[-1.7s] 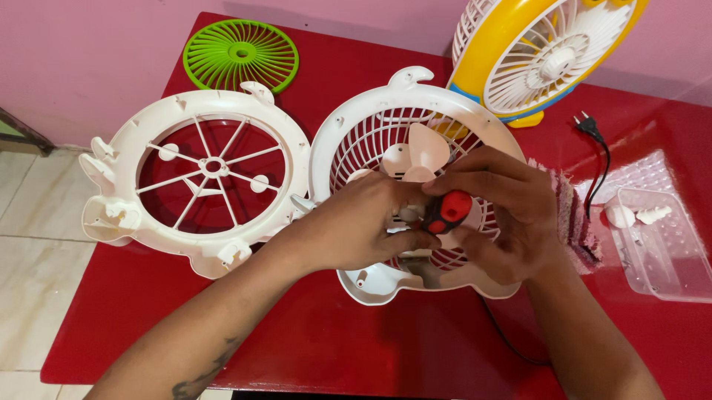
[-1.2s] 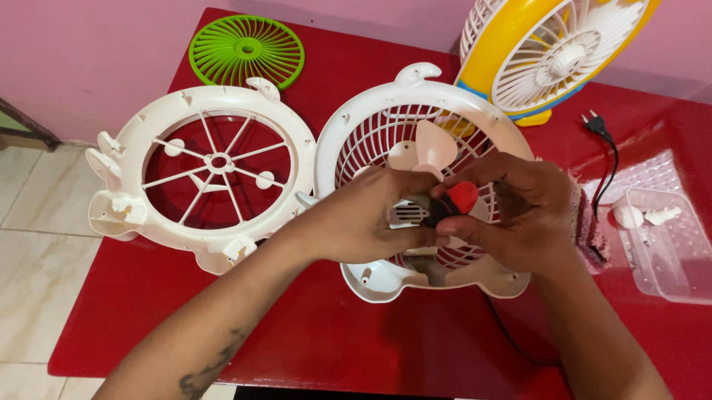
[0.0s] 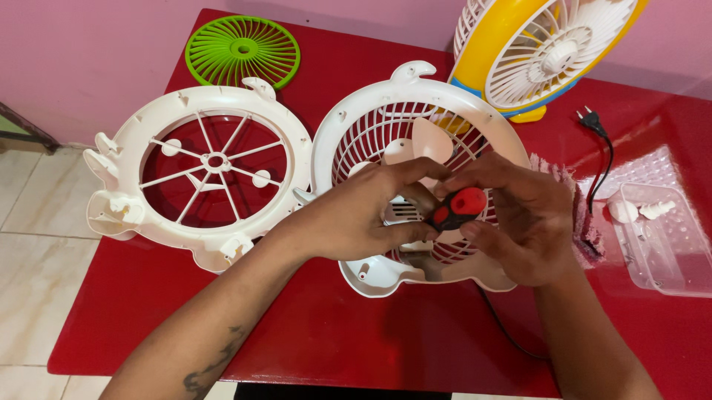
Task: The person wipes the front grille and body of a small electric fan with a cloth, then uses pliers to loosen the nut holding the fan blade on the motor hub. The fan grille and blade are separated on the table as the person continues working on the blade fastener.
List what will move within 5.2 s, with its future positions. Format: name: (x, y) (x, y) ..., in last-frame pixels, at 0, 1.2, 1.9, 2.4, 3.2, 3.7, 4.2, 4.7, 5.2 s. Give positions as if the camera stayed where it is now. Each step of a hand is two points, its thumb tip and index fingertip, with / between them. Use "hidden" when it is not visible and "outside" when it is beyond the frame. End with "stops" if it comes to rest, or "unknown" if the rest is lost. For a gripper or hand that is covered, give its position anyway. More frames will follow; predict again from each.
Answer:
red and black screwdriver: (454, 210) (454, 206) (455, 212) (449, 216) (454, 215) (452, 218) (452, 205) (450, 209) (438, 218)
left hand: (429, 238)/(453, 179) (433, 237)/(455, 172) (437, 248)/(458, 178) (434, 251)/(447, 185) (426, 248)/(451, 179) (402, 227)/(422, 215) (421, 215)/(427, 200) (418, 220)/(422, 205) (416, 223)/(426, 208)
right hand: (458, 230)/(457, 183) (446, 229)/(456, 180) (441, 236)/(463, 184) (447, 247)/(464, 178) (434, 239)/(451, 188) (448, 231)/(451, 192) (457, 238)/(444, 186) (457, 232)/(449, 177) (446, 240)/(438, 181)

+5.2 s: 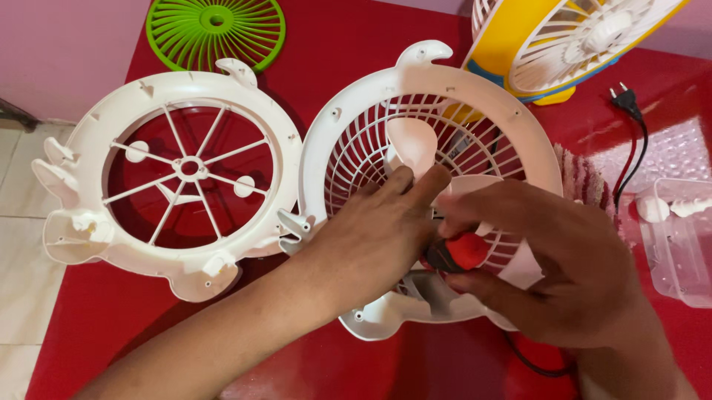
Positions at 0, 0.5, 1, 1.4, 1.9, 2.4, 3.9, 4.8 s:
red and black screwdriver: (454, 253) (475, 265) (471, 295) (469, 290) (466, 283) (456, 273) (585, 241) (583, 232)
white fan housing with motor and blades: (427, 191) (414, 203) (419, 199) (413, 199) (419, 202) (419, 209) (420, 201) (423, 204)
left hand: (424, 245)/(436, 226) (406, 272)/(445, 228) (421, 279)/(438, 239) (399, 253)/(428, 221) (407, 285)/(458, 214) (421, 284)/(477, 222) (366, 212)/(431, 184) (390, 216)/(446, 179)
right hand: (461, 276)/(457, 211) (508, 288)/(509, 234) (518, 315)/(504, 299) (510, 308)/(504, 284) (503, 303)/(496, 268) (485, 303)/(478, 267) (645, 240)/(612, 142) (663, 207)/(655, 189)

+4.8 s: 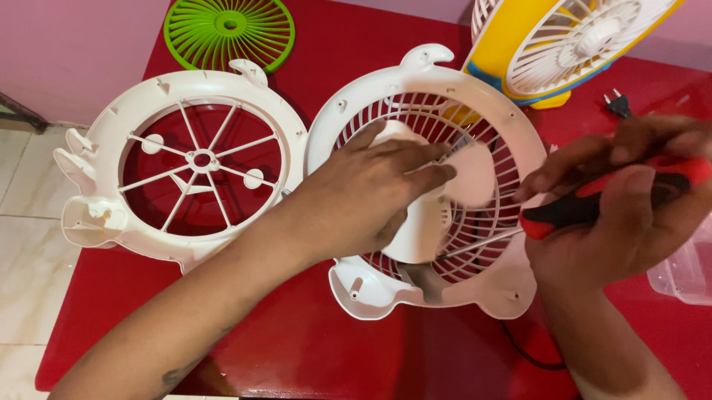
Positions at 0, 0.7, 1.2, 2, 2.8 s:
red and black screwdriver: (578, 207) (549, 125) (484, 130) (475, 129) (481, 118)
white fan housing with motor and blades: (426, 187) (465, 227) (472, 226) (466, 229) (472, 225)
left hand: (395, 200)/(447, 163) (390, 210)/(402, 119) (444, 166)/(474, 115) (446, 160)/(448, 133) (446, 163)/(458, 140)
right hand: (652, 176)/(646, 162) (536, 137)/(606, 85) (470, 147)/(502, 99) (455, 143)/(491, 105) (472, 130)/(494, 100)

